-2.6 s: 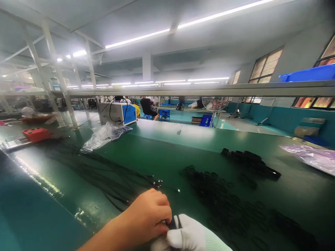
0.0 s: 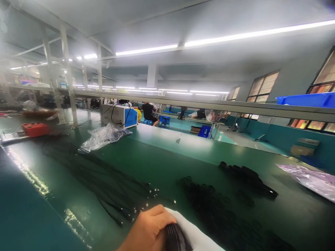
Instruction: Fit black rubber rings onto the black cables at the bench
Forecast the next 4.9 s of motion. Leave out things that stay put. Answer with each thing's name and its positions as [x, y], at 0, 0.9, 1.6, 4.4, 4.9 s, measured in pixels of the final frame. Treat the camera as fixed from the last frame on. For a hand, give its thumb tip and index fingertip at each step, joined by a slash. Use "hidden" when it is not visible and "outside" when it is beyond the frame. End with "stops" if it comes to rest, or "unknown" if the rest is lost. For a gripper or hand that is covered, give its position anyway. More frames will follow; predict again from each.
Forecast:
coiled black cable: [175, 238] [171, 239] [176, 233] [176, 235] [194, 232]
left hand: [166, 226]/[178, 231] [170, 225]/[167, 217] [163, 227]/[165, 226] outside/[177, 224] [166, 234]/[170, 241]

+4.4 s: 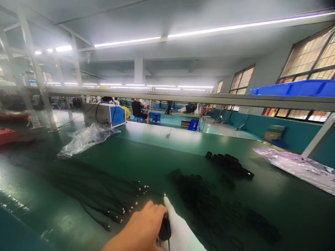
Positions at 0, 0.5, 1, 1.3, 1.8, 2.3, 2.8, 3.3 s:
coiled black cable: [165, 227] [179, 222] [169, 225] [162, 219] [162, 219] [161, 218] stops
left hand: outside/[166, 216] [154, 228]/[158, 233] [163, 217]/[175, 206] [164, 204]/[164, 198] [163, 221]/[160, 223] [151, 214]/[160, 205] [153, 202]/[164, 201] [155, 216]/[162, 200]
right hand: [158, 239]/[161, 198] outside/[168, 216] [173, 225]/[159, 216] [162, 209]/[153, 207] [160, 237]/[154, 215] [160, 235]/[154, 214] [163, 226]/[154, 210] [166, 217]/[156, 211]

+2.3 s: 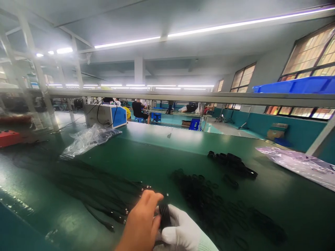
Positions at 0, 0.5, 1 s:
left hand: [154, 215]/[163, 205] [155, 203]/[167, 202] [158, 217]/[165, 201]
right hand: [164, 236]/[157, 214] [167, 227]/[157, 211] [169, 217]/[159, 212]

